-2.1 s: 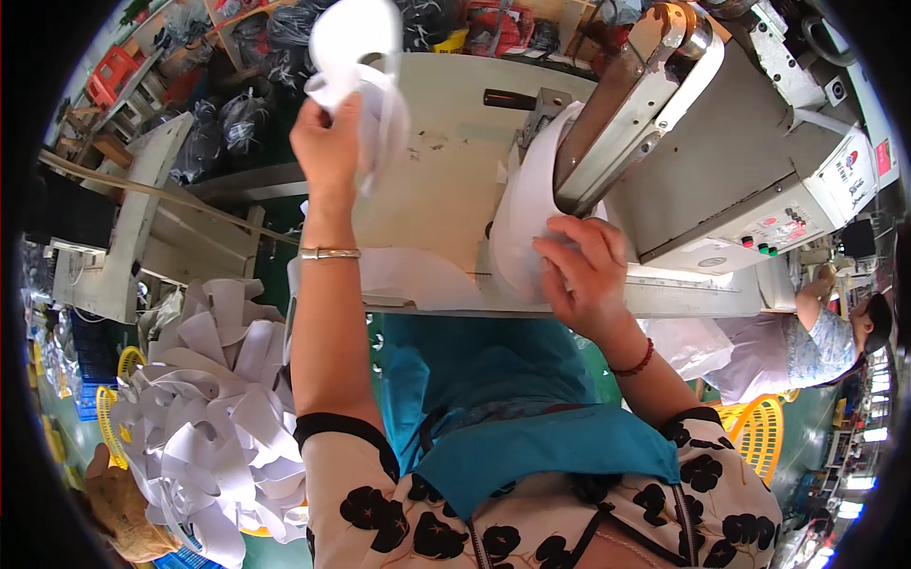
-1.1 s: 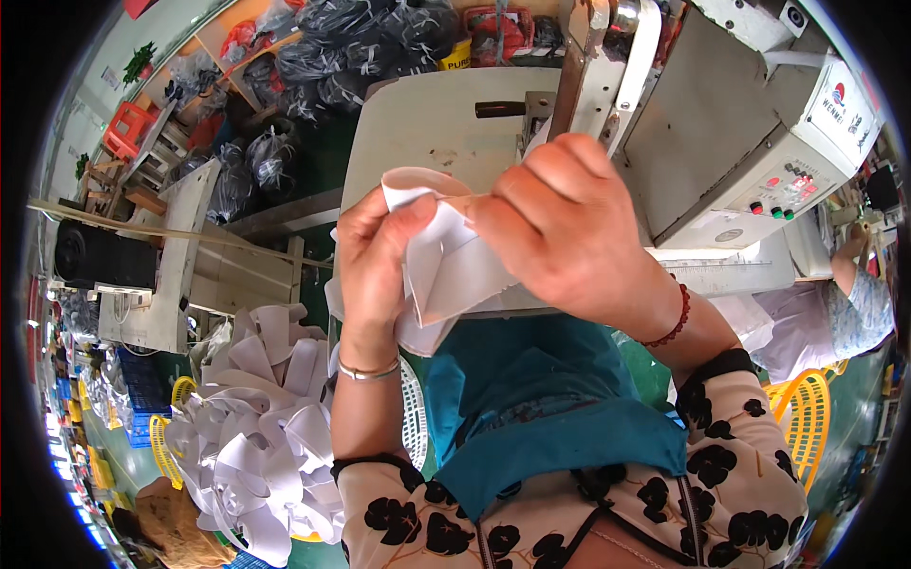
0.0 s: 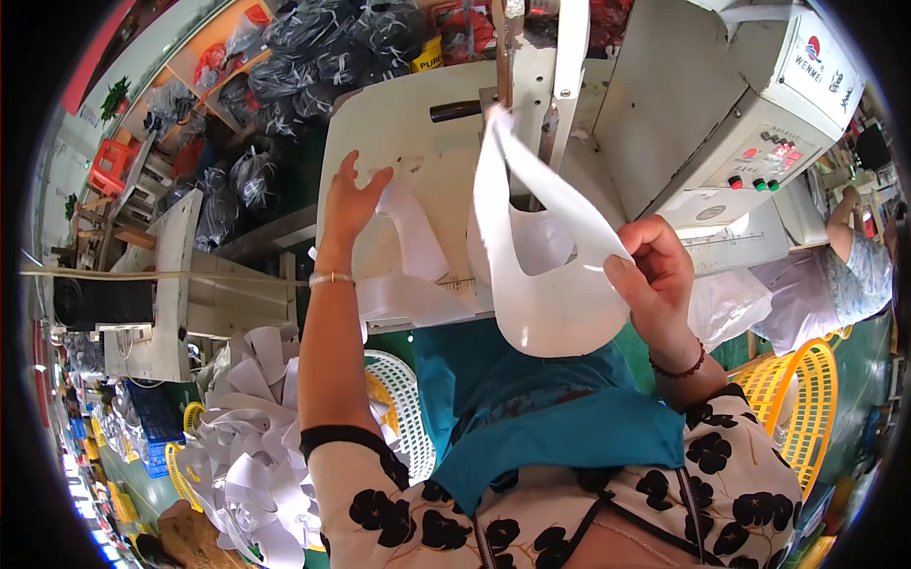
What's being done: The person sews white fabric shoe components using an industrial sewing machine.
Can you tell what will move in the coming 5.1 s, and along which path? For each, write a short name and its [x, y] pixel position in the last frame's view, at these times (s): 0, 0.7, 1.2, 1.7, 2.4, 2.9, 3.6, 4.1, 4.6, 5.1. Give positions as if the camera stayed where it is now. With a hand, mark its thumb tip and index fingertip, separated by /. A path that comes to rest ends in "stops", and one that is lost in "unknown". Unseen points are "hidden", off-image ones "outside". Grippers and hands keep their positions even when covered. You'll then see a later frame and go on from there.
white fabric shoe upper: [548, 270] [548, 237] [567, 64] [544, 56] [539, 73] [540, 73] [533, 116] [537, 140] [551, 134] [557, 131]
left hand: [385, 168]/[361, 151] [575, 284]/[538, 229] [481, 10]/outside outside outside [429, 2]/outside [453, 38]/[455, 30] [478, 104]/[471, 74] [542, 178]/[506, 127] [519, 142]/[511, 103]
right hand: [612, 266]/[624, 249] [581, 269]/[561, 228] [660, 47]/[632, 40] [624, 20]/[608, 21] [623, 12]/outside [619, 12]/[584, 2] [592, 38]/[570, 40] [590, 82]/[563, 65] [589, 76]/[561, 75] [590, 90]/[573, 88]

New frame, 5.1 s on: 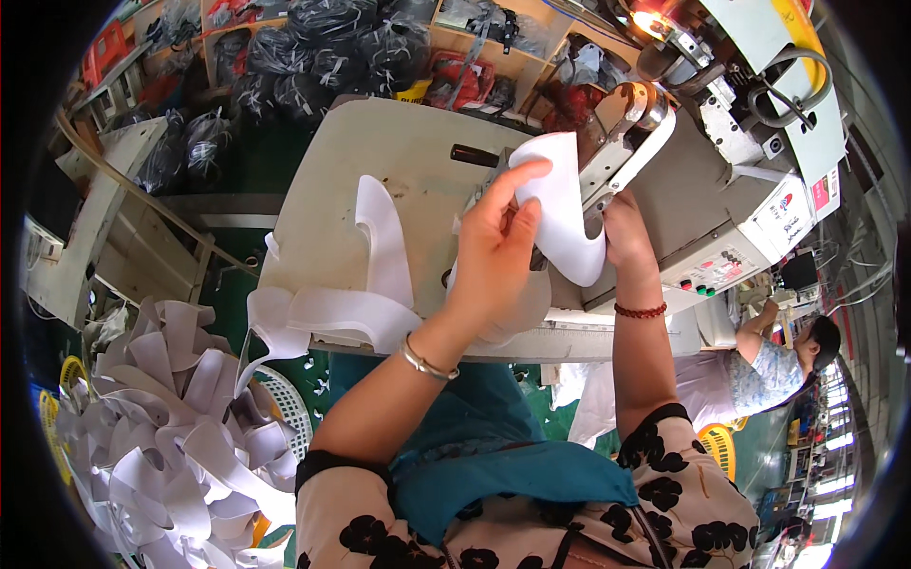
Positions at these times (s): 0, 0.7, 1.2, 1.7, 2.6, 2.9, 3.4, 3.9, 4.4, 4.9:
white fabric shoe upper: [561, 206] [549, 234] [514, 266] [511, 296] stops
white fabric shoe upper: [356, 316] [356, 316] [356, 316] [393, 331] [412, 315] [372, 344] [374, 379] [483, 292] [600, 295] [739, 217]
curved white fabric strip: [275, 324] [275, 324] [275, 324] [275, 324] [299, 384] [328, 394] [302, 402] [297, 247] [424, 244] [424, 244]
left hand: [541, 205]/[546, 170] [520, 177]/[540, 152] [482, 224]/[494, 203] [373, 331]/[363, 302] [365, 369]/[370, 344] [332, 399]/[314, 376] [269, 384]/[267, 375] [283, 229]/[283, 222] [427, 226]/[428, 192] [591, 170]/[582, 179]
right hand: [591, 181]/[574, 173] [586, 204]/[579, 180] [553, 245]/[546, 232] [509, 352]/[506, 342] [389, 369]/[370, 321] [377, 363]/[363, 321] [403, 390]/[403, 368] [478, 289]/[491, 264] [554, 293]/[543, 226] [672, 198]/[658, 193]

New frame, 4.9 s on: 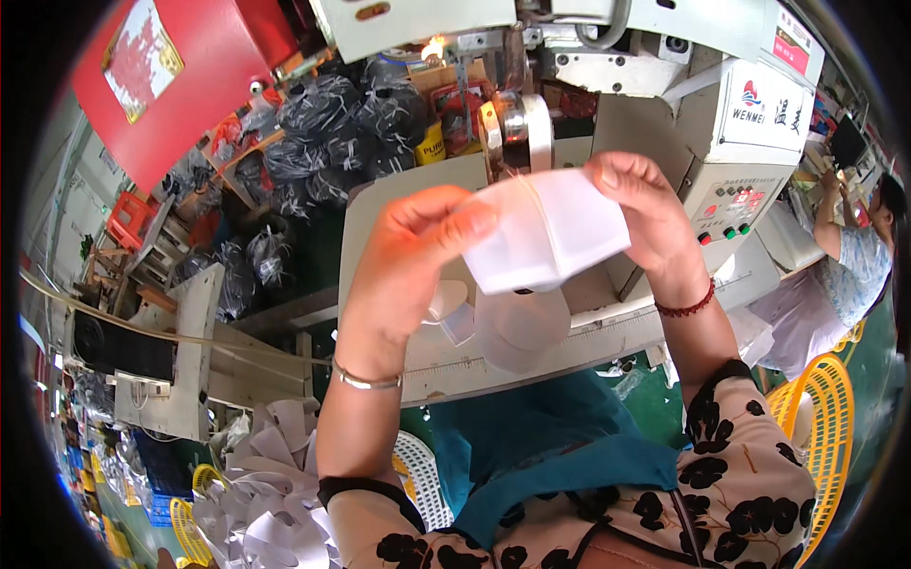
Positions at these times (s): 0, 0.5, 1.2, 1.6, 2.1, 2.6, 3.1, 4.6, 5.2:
white fabric shoe upper: [541, 230] [514, 173] [513, 179] [514, 178] [514, 213] [540, 231] [532, 228] [521, 246] [521, 248]
left hand: [481, 214]/[490, 219] [455, 119]/[471, 122] [446, 97]/[480, 103] [446, 97]/[480, 103] [447, 119]/[470, 128] [449, 164]/[469, 161] [474, 217]/[492, 216] [562, 291]/[565, 284] [543, 284]/[550, 283]
right hand: [604, 175]/[587, 179] [578, 106]/[563, 110] [573, 104]/[543, 104] [572, 103]/[542, 104] [567, 124]/[540, 126] [553, 145]/[529, 149] [550, 180]/[534, 174] [546, 240]/[567, 233] [572, 247]/[576, 235]

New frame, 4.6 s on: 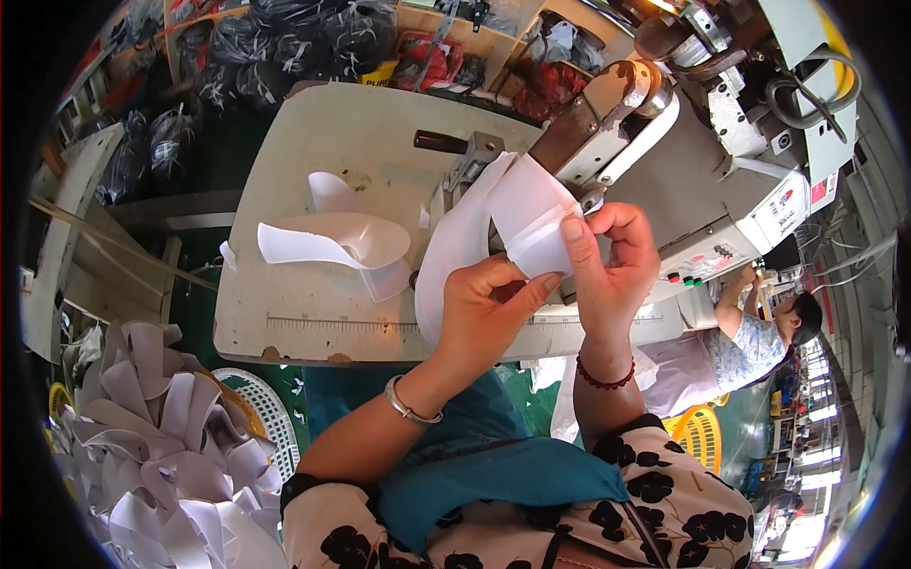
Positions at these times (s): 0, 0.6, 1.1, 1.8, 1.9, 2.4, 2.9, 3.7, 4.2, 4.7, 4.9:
white fabric shoe upper: [535, 216] [532, 218] [512, 208] [501, 237] [495, 245] [484, 253] [485, 250] [550, 202] [538, 207] [529, 207] [528, 212]
left hand: [554, 280]/[555, 274] [539, 266]/[536, 267] [482, 176]/[492, 161] [486, 161]/[476, 135] [484, 161]/[477, 139] [476, 174]/[485, 163] [472, 165]/[477, 157] [532, 249]/[542, 223] [546, 281]/[551, 246] [543, 269]/[543, 245] [543, 271]/[543, 249]
right hand: [567, 222]/[591, 224] [587, 240]/[593, 229] [585, 208]/[578, 189] [557, 243]/[562, 223] [544, 255]/[547, 236] [530, 263]/[530, 243] [538, 257]/[540, 234] [612, 245]/[619, 223] [584, 246]/[580, 227] [571, 249]/[569, 233] [572, 249]/[569, 230]

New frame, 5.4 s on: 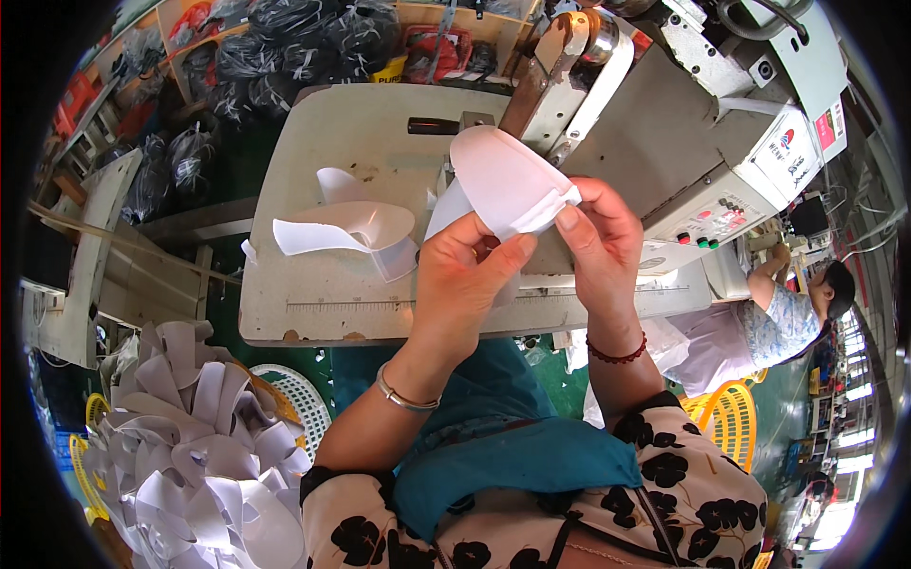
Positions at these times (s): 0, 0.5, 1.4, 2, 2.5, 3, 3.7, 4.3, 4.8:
white fabric shoe upper: [512, 181] [507, 178] [501, 185] [523, 189] [512, 191] [563, 178] [564, 82] [556, 72] [547, 69]
left hand: [527, 239]/[530, 217] [515, 234]/[471, 182] [512, 221]/[497, 222] [343, 215]/[347, 212] [380, 370]/[417, 338] [535, 155]/[527, 139] [544, 25]/[536, 45] [510, 8]/[523, 19] [502, 3]/[525, 17]
right hand: [559, 210]/[556, 194] [547, 212]/[545, 206] [543, 217]/[537, 212] [580, 206]/[562, 193] [558, 191]/[558, 179] [583, 153]/[584, 138] [627, 67]/[613, 68] [623, 56]/[598, 44] [611, 51]/[582, 39]

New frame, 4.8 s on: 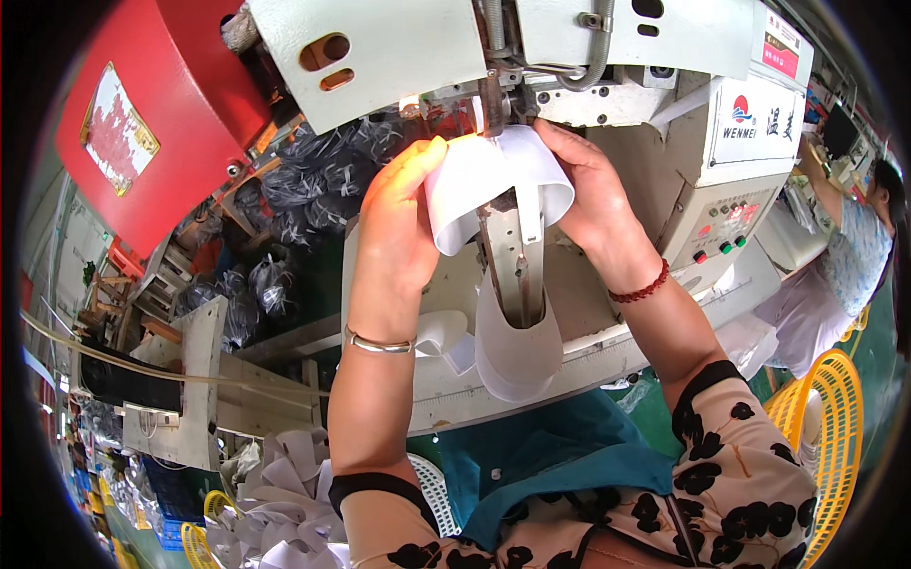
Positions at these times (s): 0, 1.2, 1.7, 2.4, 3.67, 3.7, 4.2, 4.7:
white fabric shoe upper: [498, 178] [450, 227] [416, 257] [455, 353] [480, 363] [481, 362] [498, 367] [495, 374]
left hand: [433, 143]/[457, 143] [411, 164]/[436, 156] [360, 290]/[360, 263] [417, 376]/[414, 357] [418, 382]/[414, 365] [421, 381]/[415, 362] [457, 357]/[443, 319] [450, 350]/[441, 318]
right hand: [545, 124]/[518, 126] [511, 154]/[499, 170] [557, 309]/[550, 293] [477, 342]/[463, 339] [496, 322]/[469, 320] [497, 320]/[471, 318] [517, 317]/[476, 309] [521, 327]/[472, 307]

